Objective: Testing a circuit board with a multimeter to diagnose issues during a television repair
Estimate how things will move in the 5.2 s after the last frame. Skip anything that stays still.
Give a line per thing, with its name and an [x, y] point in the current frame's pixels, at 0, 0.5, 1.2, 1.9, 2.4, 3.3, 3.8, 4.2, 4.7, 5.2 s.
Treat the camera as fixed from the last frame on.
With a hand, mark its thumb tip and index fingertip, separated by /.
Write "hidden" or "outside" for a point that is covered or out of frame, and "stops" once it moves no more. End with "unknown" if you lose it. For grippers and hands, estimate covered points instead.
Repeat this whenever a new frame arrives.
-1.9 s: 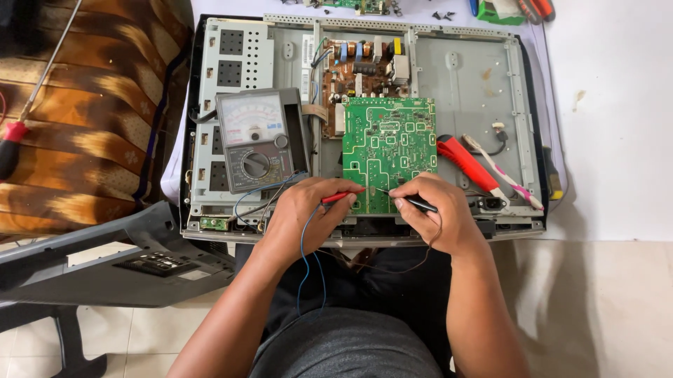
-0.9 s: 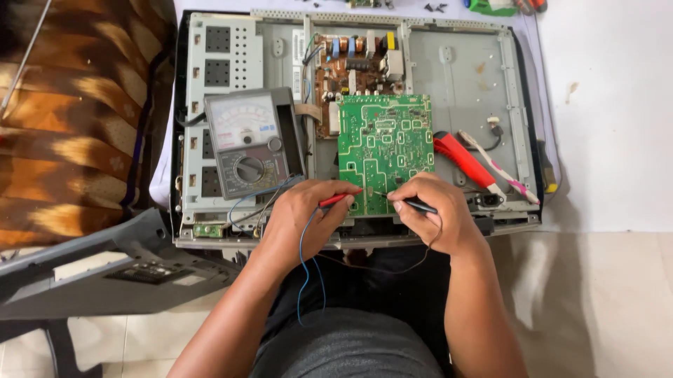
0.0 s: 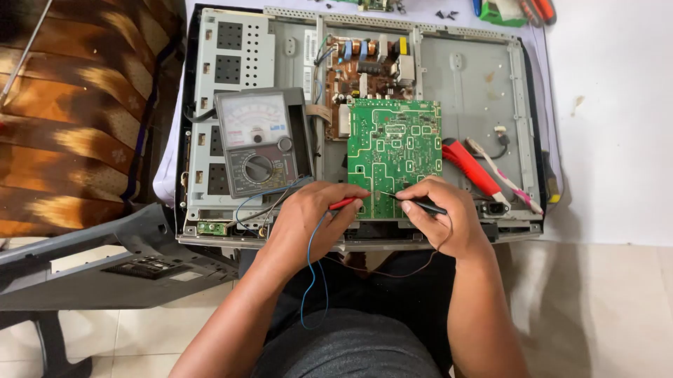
black multimeter probe: [424, 206] [420, 209] [419, 215] [421, 221] [419, 213] [420, 211] [421, 217] [418, 210] stops
right hand: [403, 202]/[401, 196] [400, 206]/[398, 202] [401, 211]/[400, 210] [401, 216]/[400, 218] [400, 208]/[398, 205] [403, 206]/[399, 202] [401, 211]/[401, 213] [401, 208]/[396, 201] stops

